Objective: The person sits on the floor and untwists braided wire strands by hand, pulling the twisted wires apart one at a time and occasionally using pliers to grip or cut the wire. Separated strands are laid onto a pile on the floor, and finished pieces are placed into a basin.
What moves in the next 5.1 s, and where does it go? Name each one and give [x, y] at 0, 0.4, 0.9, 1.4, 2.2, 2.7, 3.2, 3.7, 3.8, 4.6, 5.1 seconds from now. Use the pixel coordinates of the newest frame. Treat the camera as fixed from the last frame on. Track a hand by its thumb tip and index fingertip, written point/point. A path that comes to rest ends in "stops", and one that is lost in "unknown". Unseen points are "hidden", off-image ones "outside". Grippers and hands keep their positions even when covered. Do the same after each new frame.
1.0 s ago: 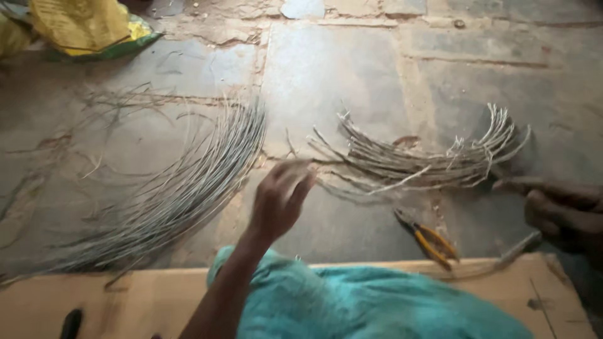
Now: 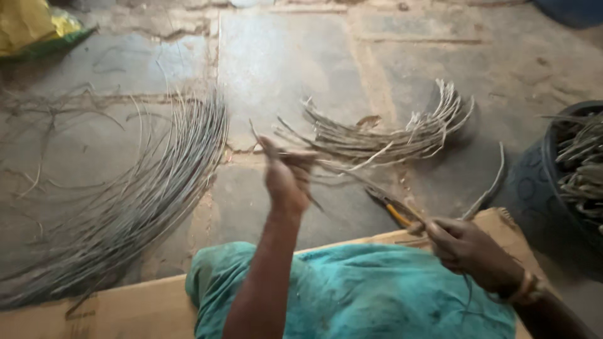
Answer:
twisted silver wire strand: [386, 194] [373, 203] [376, 233] [320, 215] [325, 210] [326, 219] [328, 220] [350, 222] [350, 225] [330, 222] [328, 218]
yellow-handled pliers: [394, 207] [394, 207] [394, 207] [394, 207] [388, 204] [387, 193] [359, 211] [400, 184] [403, 179] [393, 204] [373, 213]
left hand: [264, 144]/[296, 156] [303, 170]/[308, 170] [348, 189]/[355, 205] [298, 169]/[308, 182] [330, 216]/[320, 222] [324, 226]/[320, 229] [329, 226]/[321, 231] [337, 220]/[340, 213] [340, 223]/[353, 208] [327, 227]/[327, 216] [327, 220]/[325, 221]
right hand: [427, 225]/[414, 236] [434, 230]/[429, 226] [391, 205]/[389, 199] [324, 241]/[325, 226] [386, 220]/[397, 198] [373, 211]/[386, 204] [360, 219]/[373, 210] [385, 193]/[399, 191] [389, 191]/[400, 191] [369, 213]/[385, 201] [366, 216]/[382, 208]

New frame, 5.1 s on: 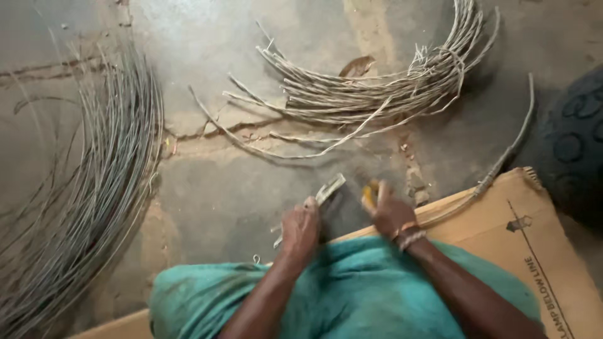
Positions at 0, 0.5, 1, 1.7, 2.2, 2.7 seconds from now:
twisted silver wire strand: [314, 202] [362, 206] [354, 214] hidden hidden hidden
yellow-handled pliers: [368, 192] [376, 176] stops
left hand: [312, 207]/[311, 208] [344, 220]/[336, 220] [342, 234]/[338, 238] [319, 179]/[304, 166] [311, 178]/[301, 172] [306, 197]/[304, 191]
right hand: [360, 198]/[379, 184] [405, 176]/[370, 172] [371, 196]/[363, 196] outside outside outside

